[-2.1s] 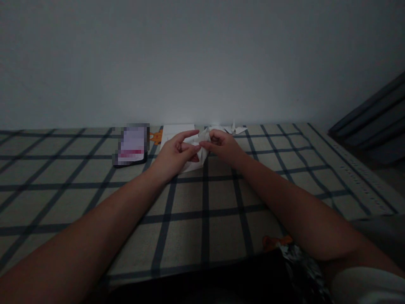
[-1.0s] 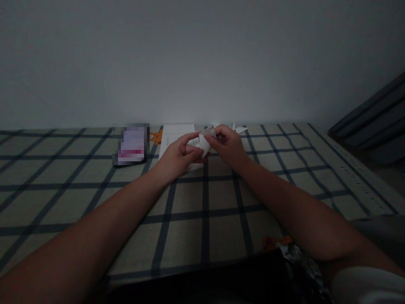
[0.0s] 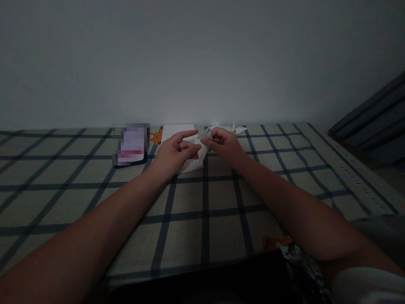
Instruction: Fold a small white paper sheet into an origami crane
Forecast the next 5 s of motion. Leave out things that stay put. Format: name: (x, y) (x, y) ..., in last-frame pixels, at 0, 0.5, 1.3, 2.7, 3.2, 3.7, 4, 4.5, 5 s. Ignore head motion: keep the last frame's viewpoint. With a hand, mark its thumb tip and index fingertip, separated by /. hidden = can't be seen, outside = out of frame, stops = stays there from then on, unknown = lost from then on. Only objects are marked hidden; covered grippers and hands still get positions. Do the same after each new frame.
partly folded white origami paper: (200, 144) (200, 145) (198, 146) (192, 145) (190, 146) (191, 147) (190, 145) stops
left hand: (202, 148)/(198, 132) (203, 145)/(197, 144) (197, 143)/(192, 141) (198, 142)/(191, 152) (197, 141)/(193, 146) (193, 137)/(191, 140) (196, 138)/(192, 140) (198, 139)/(193, 139) (201, 142)/(195, 141)
right hand: (201, 141)/(207, 143) (200, 144)/(203, 145) (206, 142)/(201, 143) (198, 150)/(199, 152) (196, 155)/(198, 159) (195, 158)/(201, 160) (196, 154)/(202, 158) (199, 149)/(199, 150) (199, 147)/(203, 154)

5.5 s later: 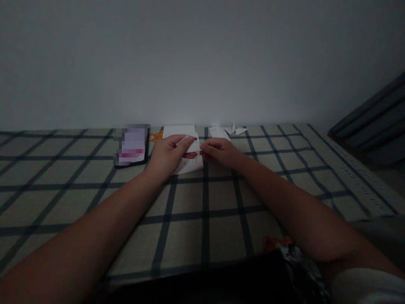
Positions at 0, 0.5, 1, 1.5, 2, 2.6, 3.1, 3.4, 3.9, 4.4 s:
partly folded white origami paper: (192, 145) (191, 147) (192, 144) (193, 143) (194, 149) (195, 140) (198, 141) (202, 147) (198, 145) (197, 144)
left hand: (197, 137)/(196, 140) (198, 139)/(198, 143) (200, 141)/(197, 145) (199, 139)/(195, 146) (196, 141)/(194, 146) (197, 139)/(187, 147) (201, 142)/(192, 150) (202, 148)/(193, 158) (197, 142)/(195, 149) (201, 146)/(193, 154)
right hand: (200, 147)/(206, 158) (199, 148)/(206, 158) (199, 145)/(209, 156) (199, 144)/(212, 155) (197, 150)/(212, 160) (201, 141)/(213, 153) (202, 142)/(212, 153) (203, 141)/(210, 152) stops

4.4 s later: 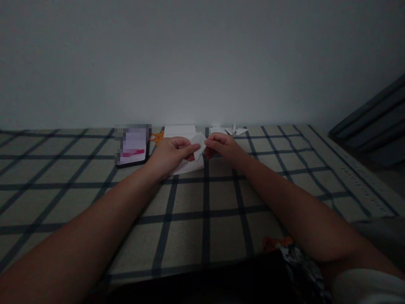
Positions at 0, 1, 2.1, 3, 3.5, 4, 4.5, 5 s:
left hand: (202, 146)/(194, 154) (202, 147)/(194, 149) (195, 137)/(192, 151) (197, 143)/(191, 141) (200, 143)/(197, 152) (199, 142)/(195, 146) (196, 141)/(197, 139) (198, 143)/(200, 140)
right hand: (203, 142)/(208, 150) (199, 148)/(205, 148) (204, 139)/(206, 149) (202, 141)/(205, 146) (201, 144)/(204, 147) (203, 147)/(200, 139) (200, 148)/(200, 148) (203, 143)/(203, 144)

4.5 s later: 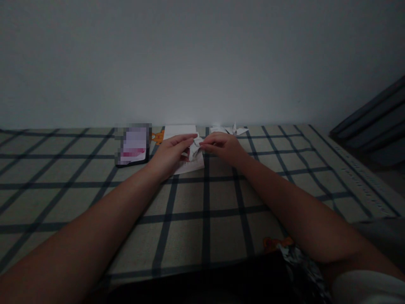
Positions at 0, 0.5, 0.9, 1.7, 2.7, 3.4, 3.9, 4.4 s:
partly folded white origami paper: (196, 146) (197, 147) (198, 147) (199, 146) (199, 143) (197, 144) (200, 145) (201, 140)
left hand: (196, 141)/(198, 139) (198, 142)/(200, 140) (199, 143)/(198, 144) (197, 142)/(195, 142) (202, 149)/(200, 137) (198, 141)/(198, 134) (200, 145)/(202, 140) (191, 140)/(198, 138)
right hand: (201, 148)/(200, 148) (203, 143)/(203, 144) (201, 146)/(200, 144) (201, 148)/(204, 141) (200, 147)/(200, 131) (203, 149)/(199, 148) (205, 144)/(201, 142) (206, 147)/(199, 143)

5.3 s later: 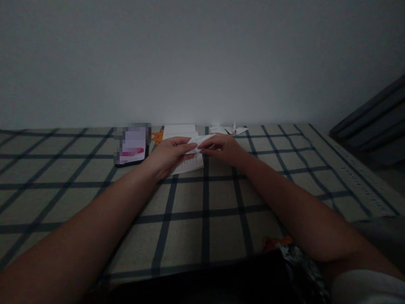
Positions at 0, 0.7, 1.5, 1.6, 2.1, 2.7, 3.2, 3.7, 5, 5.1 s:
left hand: (199, 144)/(198, 143) (201, 149)/(198, 144) (202, 149)/(197, 144) (202, 150)/(197, 146) (201, 148)/(194, 145) (204, 148)/(201, 143) (203, 148)/(195, 156) (205, 152)/(197, 160) (198, 149)/(192, 160) (198, 149)/(192, 159)
right hand: (201, 151)/(198, 148) (202, 150)/(200, 150) (201, 148)/(205, 146) (201, 148)/(205, 147) (201, 144)/(207, 135) (201, 142)/(205, 148) (201, 142)/(206, 148) (201, 142)/(209, 148) (199, 148)/(205, 152) (199, 147)/(205, 152)

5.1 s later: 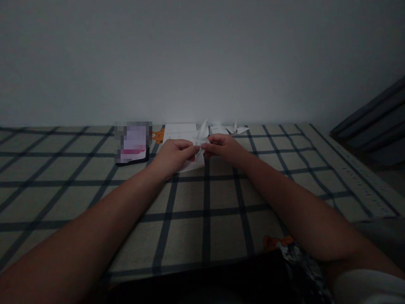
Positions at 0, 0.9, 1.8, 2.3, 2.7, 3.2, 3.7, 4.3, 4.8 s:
left hand: (200, 149)/(194, 159) (203, 149)/(196, 159) (204, 152)/(196, 161) (207, 154)/(202, 158) (208, 155)/(204, 157) (207, 159)/(208, 156) (203, 150)/(197, 154) (202, 142)/(198, 141) (201, 145)/(195, 147)
right hand: (201, 147)/(206, 151) (202, 148)/(205, 150) (201, 148)/(210, 151) (203, 145)/(210, 149) (204, 144)/(209, 148) (205, 141)/(210, 146) (202, 146)/(203, 148) (205, 139)/(206, 144) (202, 144)/(205, 142)

